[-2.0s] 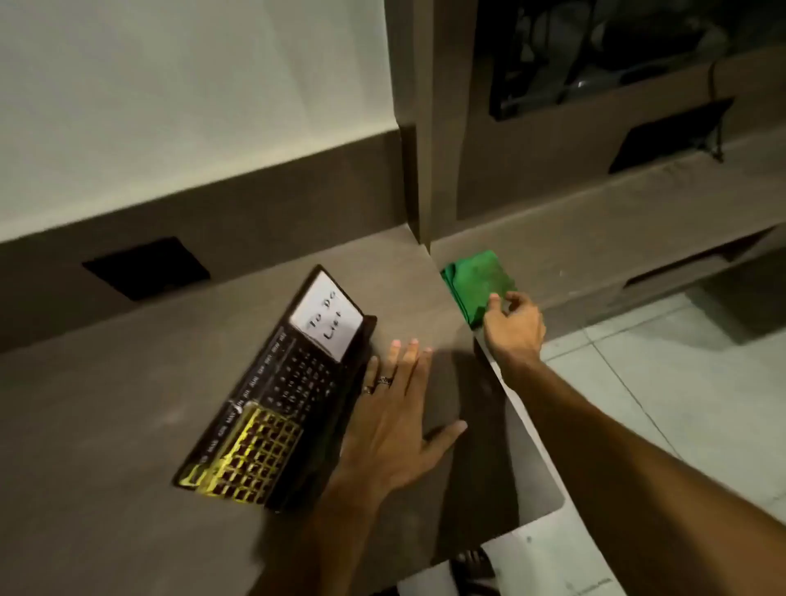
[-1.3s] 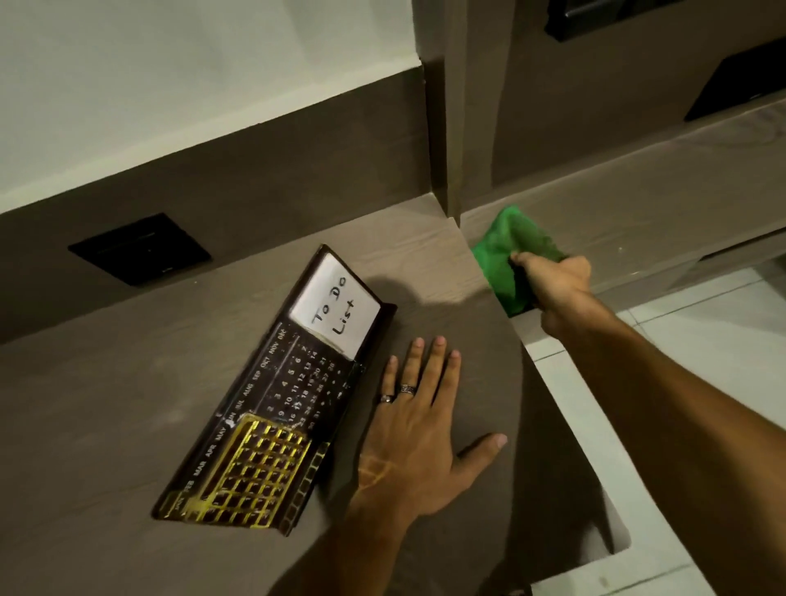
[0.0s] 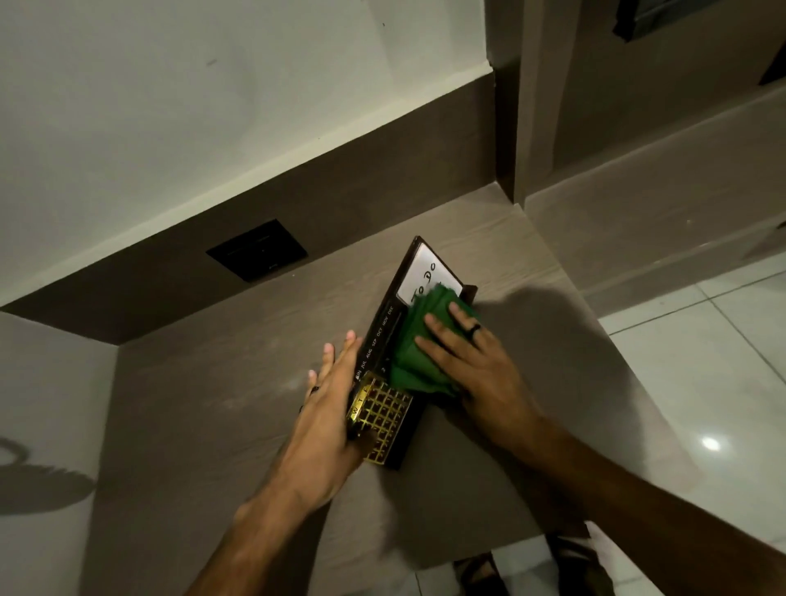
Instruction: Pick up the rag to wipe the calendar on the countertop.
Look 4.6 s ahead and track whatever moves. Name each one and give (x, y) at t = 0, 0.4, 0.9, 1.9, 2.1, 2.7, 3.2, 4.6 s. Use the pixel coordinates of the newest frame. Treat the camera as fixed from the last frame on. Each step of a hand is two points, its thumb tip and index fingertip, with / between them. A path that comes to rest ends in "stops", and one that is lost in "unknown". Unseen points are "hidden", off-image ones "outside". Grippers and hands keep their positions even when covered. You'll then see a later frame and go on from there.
green cleaning rag: (430, 340) (434, 377) (445, 344) (469, 299) (441, 390) (459, 342) (383, 375) (459, 331)
left hand: (374, 436)/(357, 332) (376, 435)/(355, 332) (371, 437)/(352, 335) (369, 424)/(349, 330) (373, 419)/(350, 328) (372, 425)/(355, 329) (375, 442)/(351, 355) (398, 449)/(354, 340)
right hand: (437, 383)/(421, 330) (446, 419)/(416, 371) (455, 382)/(433, 355) (482, 332)/(463, 284) (442, 444)/(417, 386) (485, 373)/(445, 333) (412, 412)/(371, 368) (465, 368)/(442, 330)

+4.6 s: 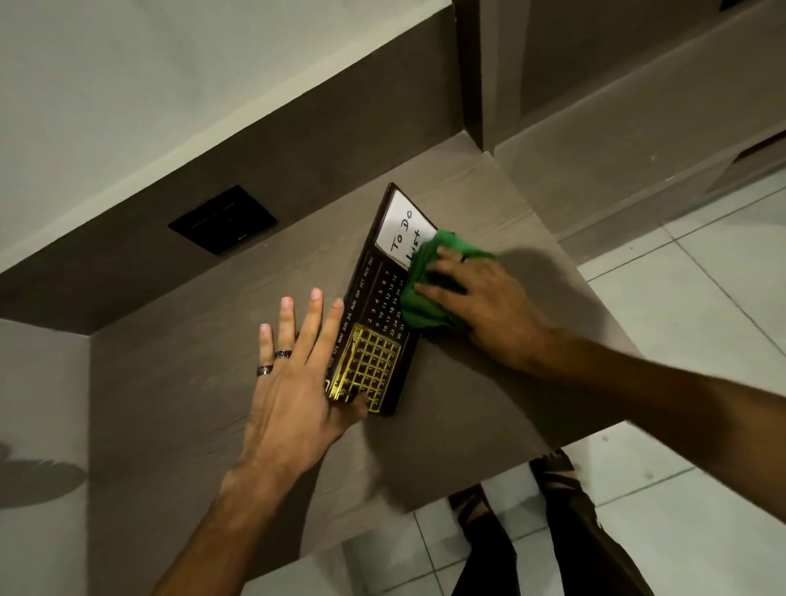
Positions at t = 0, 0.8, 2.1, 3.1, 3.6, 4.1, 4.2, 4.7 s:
green cleaning rag: (440, 281) (457, 219) (419, 336) (425, 317) (441, 303) (420, 340) (391, 405) (393, 409)
left hand: (388, 397)/(334, 296) (372, 397)/(332, 293) (363, 397)/(332, 292) (361, 393)/(332, 292) (362, 395)/(341, 290) (363, 395)/(335, 294) (369, 392)/(333, 294) (375, 386)/(335, 297)
right hand: (448, 317)/(423, 282) (476, 251)/(446, 223) (423, 369)/(399, 356) (430, 357)/(409, 343) (449, 336)/(422, 330) (444, 364)/(418, 359) (419, 445)/(388, 439) (424, 428)/(390, 422)

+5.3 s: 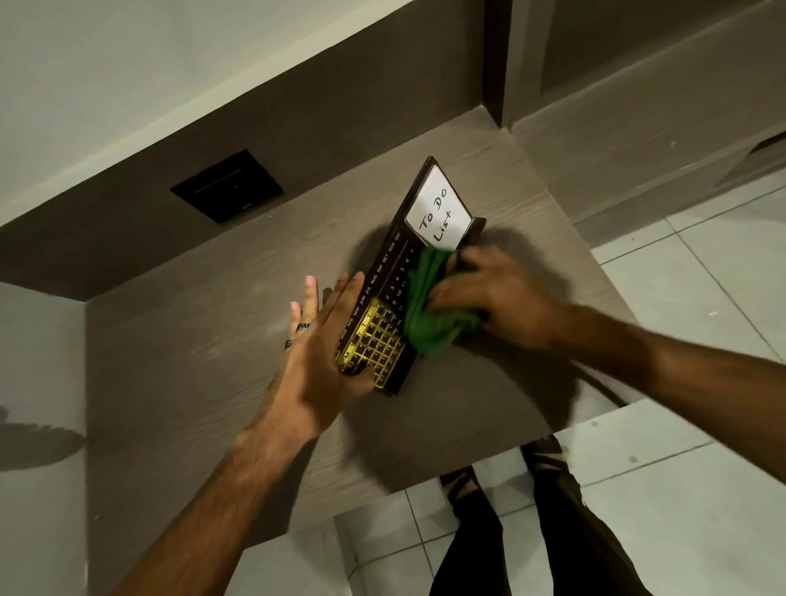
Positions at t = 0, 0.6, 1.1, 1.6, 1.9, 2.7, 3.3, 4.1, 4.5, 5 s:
green cleaning rag: (437, 301) (463, 271) (469, 253) (511, 213) (521, 219) (510, 243) (504, 235) (418, 336) (466, 245) (476, 231)
left hand: (373, 364)/(353, 267) (378, 362)/(356, 265) (382, 360)/(356, 266) (380, 361)/(356, 267) (382, 361)/(355, 267) (384, 360)/(356, 269) (387, 365)/(357, 269) (392, 366)/(363, 270) stops
right hand: (452, 313)/(437, 299) (479, 285)/(457, 266) (486, 287)/(462, 279) (537, 231)/(523, 197) (534, 233)/(536, 203) (520, 241)/(518, 223) (511, 233)/(505, 219) (415, 347)/(434, 319) (463, 256)/(488, 234) (475, 236)/(496, 219)

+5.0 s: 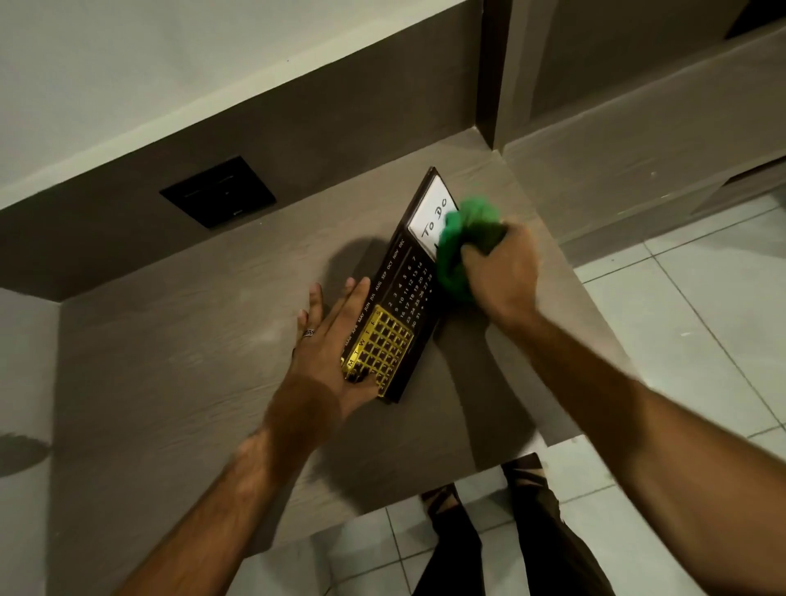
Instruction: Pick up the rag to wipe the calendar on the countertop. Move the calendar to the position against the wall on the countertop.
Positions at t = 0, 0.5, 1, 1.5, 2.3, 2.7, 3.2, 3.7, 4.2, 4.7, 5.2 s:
green cleaning rag: (467, 246) (460, 349) (477, 272) (484, 235) (460, 244) (460, 284) (464, 260) (478, 222) (508, 214) (588, 168) (547, 191)
brown and gold desk calendar with to-do list: (407, 286) (412, 283) (409, 284) hidden hidden hidden (410, 276) (410, 276) (417, 281) (436, 264) (436, 264)
right hand: (466, 250)/(487, 235) (482, 354)/(469, 332) (487, 291)/(465, 263) (503, 246)/(474, 230) (460, 254)/(453, 245) (477, 290)/(455, 288) (468, 276)/(457, 267) (479, 245)/(470, 226) (525, 223)/(502, 204) (596, 166)/(604, 142) (545, 228)/(546, 176)

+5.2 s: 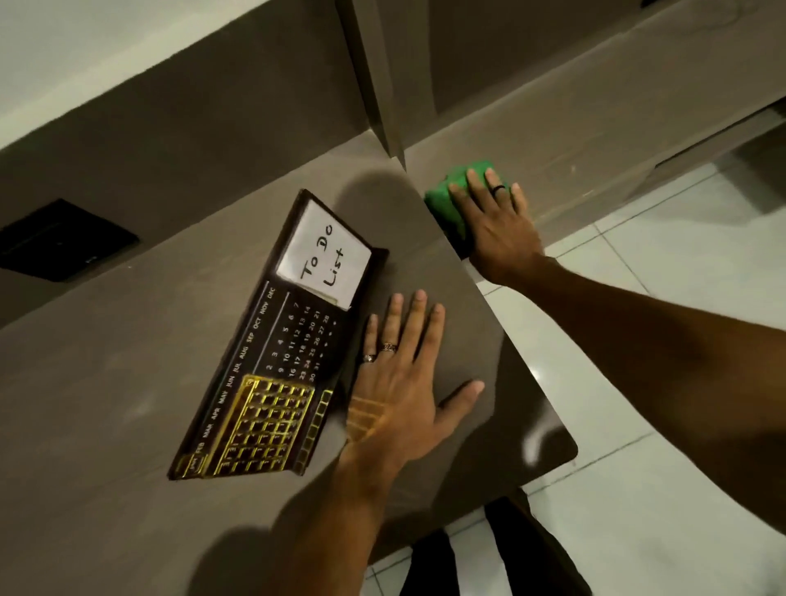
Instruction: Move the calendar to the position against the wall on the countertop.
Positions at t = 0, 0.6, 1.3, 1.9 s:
brown and gold desk calendar with to-do list: (284, 343) (284, 343) (236, 352) (163, 330)
left hand: (477, 379)/(435, 307) (478, 376)/(436, 309) (265, 427)/(194, 342) (185, 391)/(111, 309)
right hand: (465, 245)/(459, 188) (453, 267)/(433, 199) (366, 326)/(366, 257) (310, 323)/(318, 276)

